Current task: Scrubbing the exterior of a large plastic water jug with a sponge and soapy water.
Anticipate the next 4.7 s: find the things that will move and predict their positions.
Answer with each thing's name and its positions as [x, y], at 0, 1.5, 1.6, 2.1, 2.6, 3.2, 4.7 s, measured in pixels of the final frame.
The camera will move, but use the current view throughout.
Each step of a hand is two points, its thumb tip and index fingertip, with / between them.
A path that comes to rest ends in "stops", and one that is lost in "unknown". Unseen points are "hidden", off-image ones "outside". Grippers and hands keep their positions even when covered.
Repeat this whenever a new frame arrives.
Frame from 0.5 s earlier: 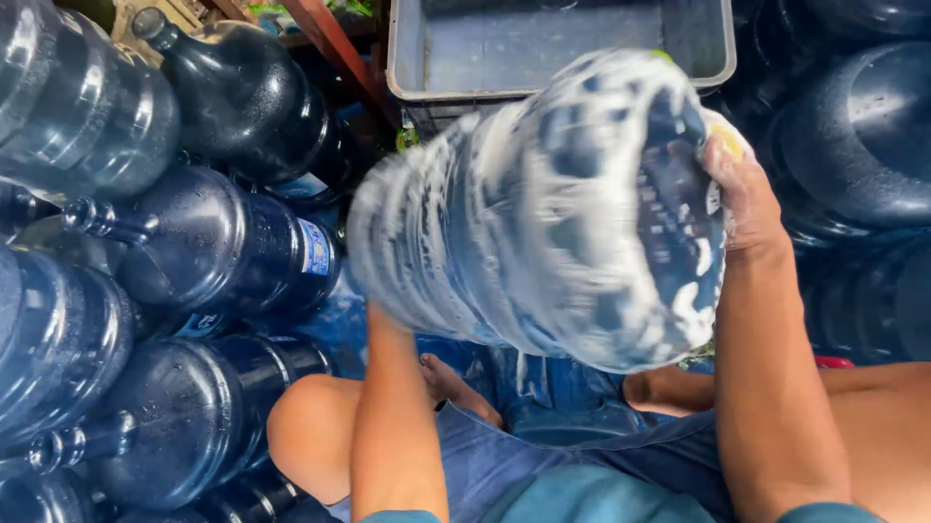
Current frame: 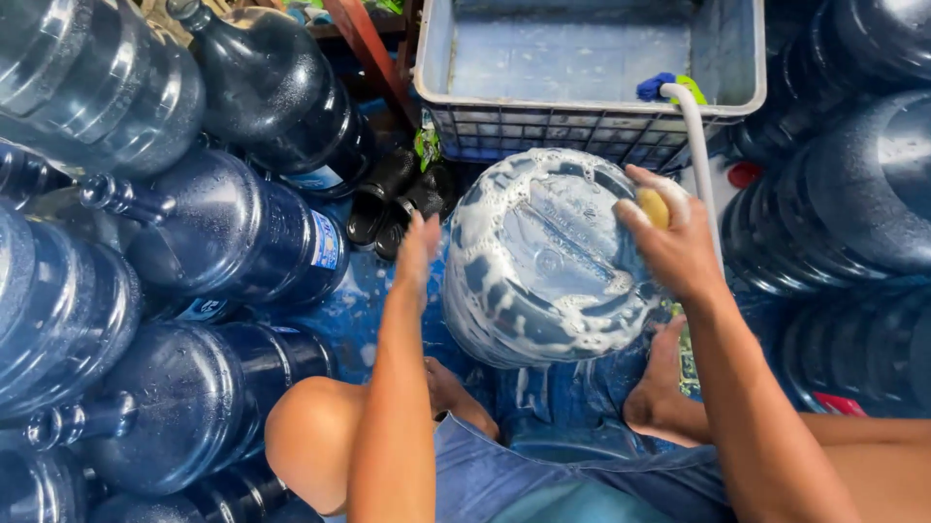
large soapy plastic water jug: [548, 259] [458, 284] [458, 288] [465, 278] [485, 242] [491, 302] [470, 286]
soapy yellow sponge: [653, 206] [558, 249] [563, 299] [563, 318] [578, 252] [516, 193] [529, 205]
left hand: [403, 199]/[429, 189] [379, 238]/[407, 189] [392, 222]/[405, 186] [412, 184]/[407, 184] [415, 180]/[388, 184] [475, 200]/[480, 183] [398, 243]/[395, 221]
right hand: [613, 211]/[623, 173] [539, 265]/[535, 213] [530, 337]/[529, 275] [541, 339]/[527, 315] [533, 271]/[525, 237] [491, 201]/[507, 195] [477, 257]/[474, 208]

